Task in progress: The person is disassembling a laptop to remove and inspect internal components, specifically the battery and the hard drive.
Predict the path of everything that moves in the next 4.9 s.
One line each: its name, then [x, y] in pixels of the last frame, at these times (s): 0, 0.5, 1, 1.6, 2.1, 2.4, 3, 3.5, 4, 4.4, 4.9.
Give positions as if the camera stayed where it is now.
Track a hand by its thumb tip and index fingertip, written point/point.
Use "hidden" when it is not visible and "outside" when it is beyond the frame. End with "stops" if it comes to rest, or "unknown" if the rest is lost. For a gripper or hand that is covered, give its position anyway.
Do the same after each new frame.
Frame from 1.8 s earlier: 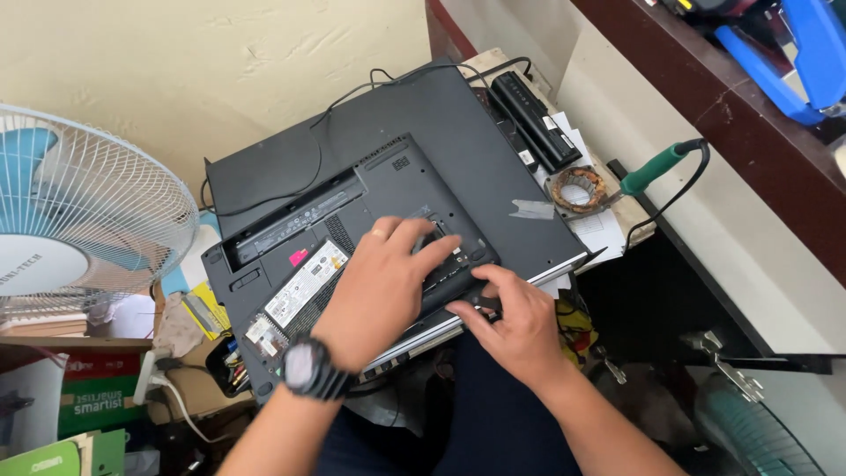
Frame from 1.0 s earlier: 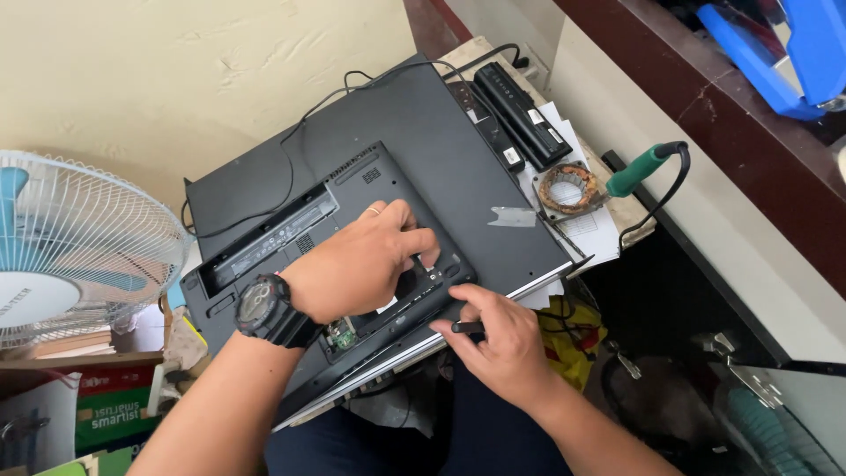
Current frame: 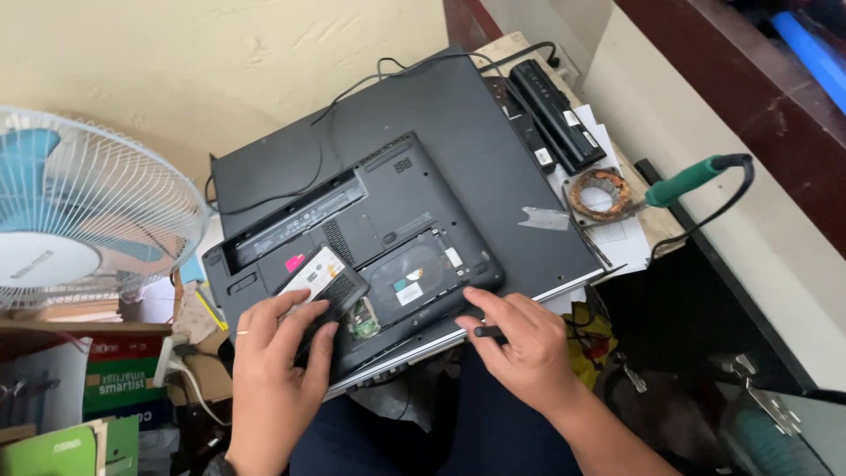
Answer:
black laptop access cover with white label: [317, 284] [300, 285] [281, 285] [269, 287] stops
black-handled precision screwdriver: [489, 332] [502, 318] [511, 308] [536, 292] [549, 286] [551, 285] [548, 285] stops
left hand: [330, 326]/[325, 304] [304, 326]/[299, 300] [291, 329]/[293, 303] [310, 349]/[313, 335] outside [495, 325]/[475, 311] [329, 385]/[307, 405] [385, 315]/[365, 274] [383, 298]/[397, 246] [369, 285]/[387, 236] [380, 303]/[370, 271]
right hand: [461, 318]/[467, 295] [461, 315]/[468, 293] [466, 313]/[471, 292] [465, 306]/[476, 283] [466, 295]/[479, 274] [467, 296]/[477, 278] [468, 300]/[480, 268] [476, 296]/[480, 270] stops

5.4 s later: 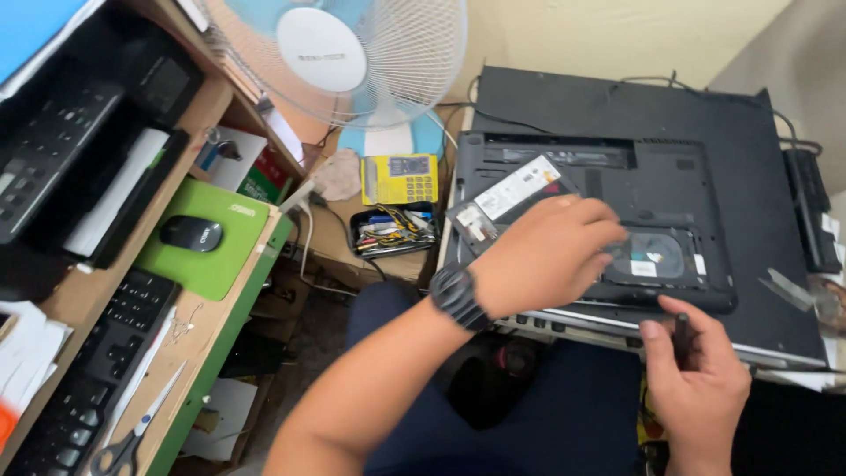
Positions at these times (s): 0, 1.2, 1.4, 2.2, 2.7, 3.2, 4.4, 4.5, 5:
black-handled precision screwdriver: [682, 338] [591, 174] [592, 171] [618, 187] stops
left hand: [602, 261]/[620, 240] [522, 252]/[483, 212] [483, 259]/[454, 225] [372, 256]/[375, 249] [353, 271]/[357, 264] [362, 245]/[369, 248] [352, 234]/[359, 239] [344, 227]/[351, 234] [297, 241]/[297, 236]
right hand: [654, 322]/[668, 299] [602, 182]/[594, 172] [603, 182]/[594, 162] [487, 253]/[479, 243] [428, 277]/[426, 276] [433, 272]/[432, 272] [429, 279]/[426, 280] [430, 280]/[426, 280] [436, 286]/[434, 281]

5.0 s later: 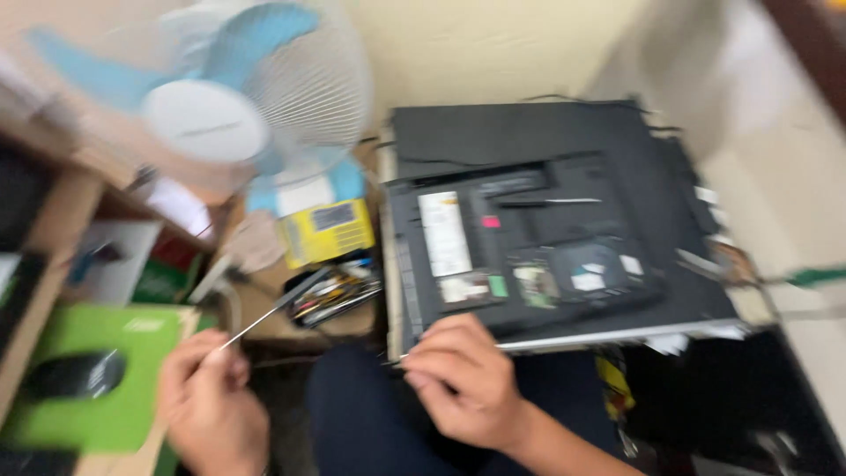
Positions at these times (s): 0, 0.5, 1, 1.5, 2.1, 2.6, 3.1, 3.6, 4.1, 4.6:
dark gray flat-tip screwdriver: [280, 304] [627, 371] [769, 312] [740, 315] [695, 318] [676, 315] [642, 303] [656, 307] [641, 317] [650, 342]
left hand: [232, 351]/[231, 346] [537, 364]/[536, 379] [595, 292]/[604, 280] [537, 269]/[567, 257] [529, 275]/[561, 268] [529, 275]/[563, 269] [530, 280]/[566, 272] stops
right hand: [411, 368]/[407, 363] [623, 381]/[595, 368] [731, 305]/[734, 297] [701, 305]/[706, 299] [656, 308]/[662, 302] [637, 310]/[639, 300] [619, 306]/[613, 300] [627, 305]/[624, 301] [621, 309]/[612, 309] [624, 324]/[623, 321]

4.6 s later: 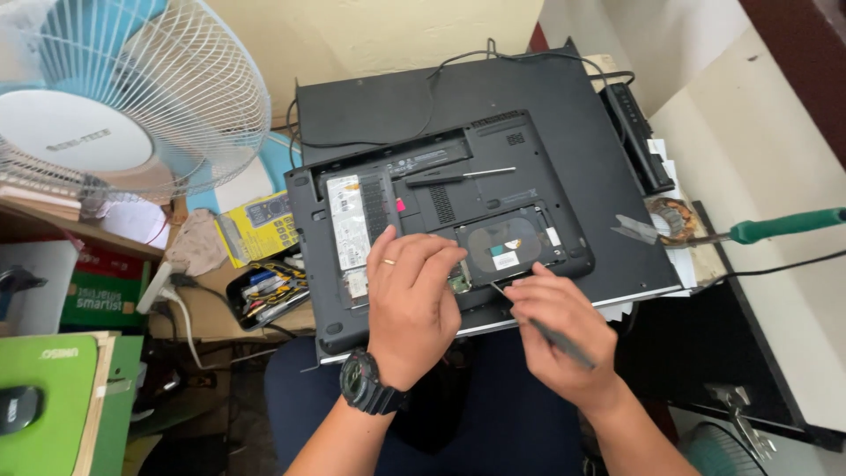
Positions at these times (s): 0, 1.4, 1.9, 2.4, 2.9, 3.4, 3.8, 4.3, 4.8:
dark gray flat-tip screwdriver: [545, 329] [618, 276] [624, 271] [581, 254] [504, 232] [455, 230] [412, 234] [451, 225] [412, 225]
left hand: [427, 272]/[461, 257] [492, 273]/[484, 257] [437, 266]/[451, 247] [406, 270]/[422, 251] [401, 273]/[419, 254] [400, 271]/[420, 253] [391, 272]/[374, 236] [416, 232]/[400, 176] [400, 237]/[393, 200]
right hand: [521, 311]/[517, 309] [584, 268]/[581, 265] [587, 266]/[585, 264] [539, 262]/[542, 252] [482, 245]/[486, 229] [454, 244]/[453, 240] [441, 244]/[424, 240] [458, 244]/[448, 238] [450, 246]/[432, 235]

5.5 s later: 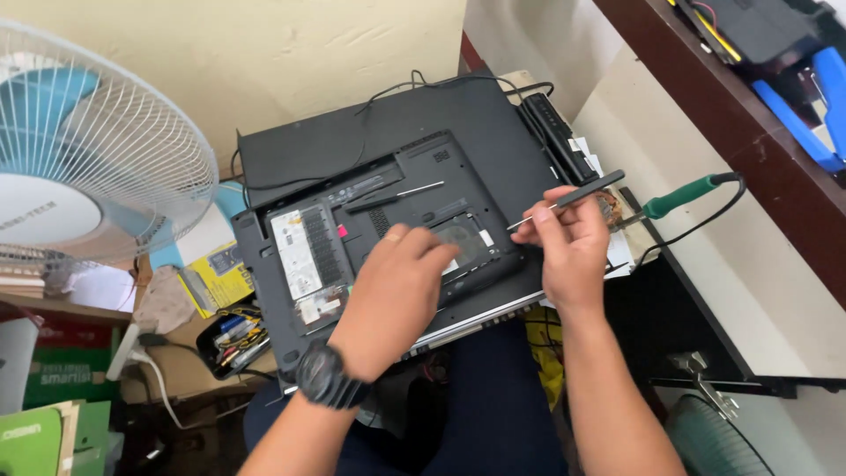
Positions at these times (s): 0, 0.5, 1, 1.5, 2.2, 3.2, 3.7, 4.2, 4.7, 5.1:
dark gray flat-tip screwdriver: [566, 200] [573, 201] [570, 204] [549, 210] [571, 204] [566, 206] [532, 237] [497, 240] [493, 240] [486, 235]
laptop hard drive: [461, 246] [461, 246] [461, 246] [461, 246] [461, 246] [461, 246] [461, 246] [453, 264] [447, 262] [445, 260]
left hand: [440, 262]/[453, 256] [464, 233]/[486, 239] [477, 223]/[492, 225] [470, 221]/[478, 207] [481, 225]/[484, 229] [470, 237]/[483, 236] [475, 239]/[491, 239] [471, 232]/[492, 232] [472, 228]/[493, 228] [479, 229]/[496, 229]
right hand: [545, 209]/[551, 196] [550, 211]/[554, 197] [541, 216]/[546, 202] [523, 220]/[528, 212] [542, 212]/[547, 207] [537, 215]/[542, 208] [518, 247]/[517, 243] [497, 246]/[504, 245] [493, 245]/[498, 241] [487, 249]/[500, 241]

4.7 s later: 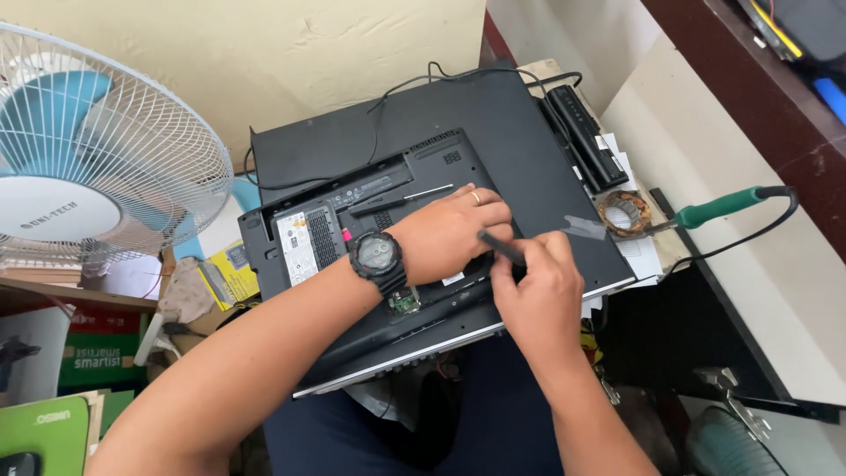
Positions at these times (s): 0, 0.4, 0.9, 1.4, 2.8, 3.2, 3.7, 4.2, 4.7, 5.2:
dark gray flat-tip screwdriver: [506, 250] [499, 243] [543, 224] [517, 249] [531, 201] stops
laptop hard drive: [457, 270] [454, 270] [456, 256] [458, 268] [325, 368] [324, 370] [318, 370] [330, 355] [334, 350] [385, 324]
left hand: [485, 235]/[507, 235] [492, 236]/[511, 236] [489, 209]/[492, 215] [480, 217]/[474, 217] [376, 301]/[390, 282] [392, 306]/[402, 295] [381, 305]/[396, 289] [388, 329]/[395, 280] [388, 336]/[395, 279] [409, 332]/[414, 297]
right hand: [506, 255]/[512, 251] [500, 258]/[514, 250] [522, 230]/[514, 230] [489, 262]/[497, 240] [518, 212]/[514, 201] [518, 213]/[515, 204] stops

